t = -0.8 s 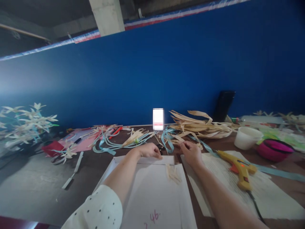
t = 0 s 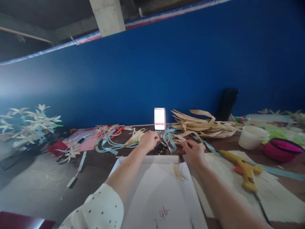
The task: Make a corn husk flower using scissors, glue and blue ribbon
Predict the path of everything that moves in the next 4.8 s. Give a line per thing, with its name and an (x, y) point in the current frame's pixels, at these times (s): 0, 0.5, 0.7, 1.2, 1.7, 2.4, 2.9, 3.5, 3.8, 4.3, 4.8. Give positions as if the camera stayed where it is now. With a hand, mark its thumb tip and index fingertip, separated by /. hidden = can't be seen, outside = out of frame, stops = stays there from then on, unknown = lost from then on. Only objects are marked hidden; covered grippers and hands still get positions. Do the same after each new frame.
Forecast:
thin corn husk strip: hidden hidden hidden (166, 149) (168, 146) (152, 134) (162, 131) (175, 146) (176, 146) (175, 149) (176, 151)
looped light blue ribbon: (169, 139) (170, 136) (167, 139) (168, 134) (168, 136) (161, 135) (166, 133) (162, 136) stops
left hand: (158, 139)/(159, 141) (162, 136)/(162, 139) (161, 126)/(162, 129) (170, 139)/(171, 141) (168, 147)/(170, 147) (149, 138)/(151, 139) (159, 138)/(161, 137) (177, 145)/(178, 149) stops
right hand: (182, 140)/(182, 147) (183, 139)/(182, 147) (183, 140)/(183, 147) (184, 139)/(181, 141) (180, 143)/(178, 142) (179, 145)/(176, 143) (187, 143)/(183, 138) (178, 144)/(176, 143) (178, 144)/(178, 145) (178, 144)/(177, 146) (181, 142)/(181, 144)

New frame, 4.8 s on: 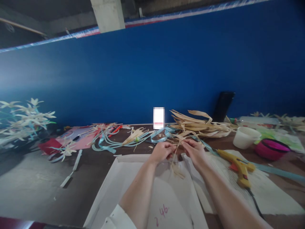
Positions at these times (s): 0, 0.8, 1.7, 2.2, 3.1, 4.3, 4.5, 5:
thin corn husk strip: (176, 149) (177, 147) (179, 147) (179, 147) (179, 147) (180, 140) (182, 139) (182, 144)
left hand: (177, 146)/(176, 150) (179, 148)/(176, 150) (182, 150)/(178, 150) (180, 149)/(178, 152) (179, 155)/(179, 152) (178, 148)/(177, 151) (179, 149)/(178, 151) (181, 155)/(180, 151)

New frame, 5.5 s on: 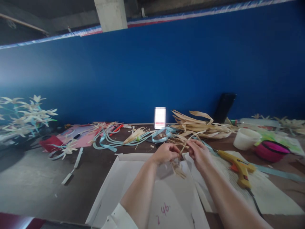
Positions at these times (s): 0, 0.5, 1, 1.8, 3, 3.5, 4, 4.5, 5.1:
thin corn husk strip: (185, 144) (188, 144) (186, 138) (183, 140) (184, 145) (185, 141) (182, 143) (185, 144) (187, 146)
left hand: (179, 156)/(180, 154) (181, 156)/(181, 154) (182, 152)/(180, 152) (180, 147)/(178, 151) (183, 151)/(180, 154) (182, 148)/(180, 151) (180, 150)/(179, 153) (182, 152)/(181, 153) (183, 152)/(181, 152)
right hand: (187, 140)/(188, 142) (191, 138)/(192, 140) (182, 142)/(182, 145) (180, 145)/(178, 144) (186, 140)/(187, 143) (183, 142)/(183, 140) (182, 142)/(183, 146) (187, 139)/(189, 142) (193, 138)/(194, 140)

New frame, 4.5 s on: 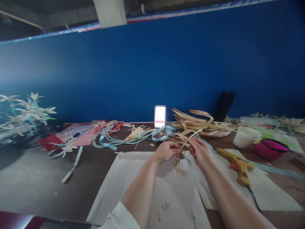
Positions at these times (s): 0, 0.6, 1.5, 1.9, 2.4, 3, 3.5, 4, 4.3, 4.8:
thin corn husk strip: (185, 142) (187, 144) (158, 129) (160, 129) (158, 127) (157, 125) (165, 127) (164, 134) (164, 128) (163, 134)
wide corn husk piece: (184, 137) (186, 138) (183, 137) (191, 141) (191, 141) hidden hidden hidden hidden hidden
black scissors: hidden hidden (164, 141) (164, 141) (167, 139) (172, 137) (184, 140) (190, 141) stops
left hand: (183, 150)/(181, 151) (183, 150)/(181, 150) (158, 133)/(158, 132) (158, 134)/(159, 133) (157, 134)/(157, 132) (157, 133)/(158, 133) (161, 135)/(164, 136) (160, 136)/(163, 138) (156, 135)/(158, 137) (159, 137)/(161, 140)
right hand: (188, 138)/(189, 140) (193, 137)/(195, 138) (186, 138)/(185, 141) (169, 140)/(167, 141) (158, 145)/(157, 139) (171, 139)/(171, 136) (181, 137)/(177, 135) (184, 137)/(182, 135) stops

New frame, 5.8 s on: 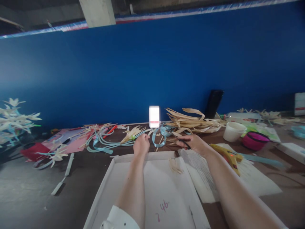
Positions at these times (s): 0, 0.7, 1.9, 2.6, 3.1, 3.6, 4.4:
thin corn husk strip: (152, 130) (157, 131) (153, 132) (155, 131) (156, 131) (162, 134) (174, 138)
black scissors: (183, 141) (179, 143) (177, 147) (179, 147) (179, 148) (177, 151) (177, 151)
left hand: (146, 137)/(149, 138) (155, 135)/(157, 137) (156, 134)/(155, 135) (158, 135)/(157, 136) (158, 135)/(158, 137) (163, 139)/(163, 140) (171, 146)/(170, 148)
right hand: (177, 141)/(175, 140) (175, 144)/(180, 144) (177, 148)/(177, 146) (180, 145)/(179, 142) (180, 145)/(180, 143) (173, 136)/(172, 136) (174, 133)/(171, 134)

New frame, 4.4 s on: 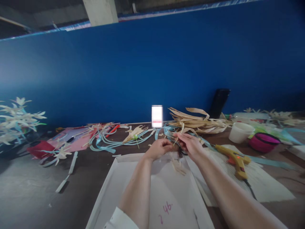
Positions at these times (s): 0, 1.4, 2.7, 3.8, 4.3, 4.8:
left hand: (175, 146)/(173, 148) (174, 142)/(176, 147) (171, 138)/(172, 145) (176, 144)/(171, 146) stops

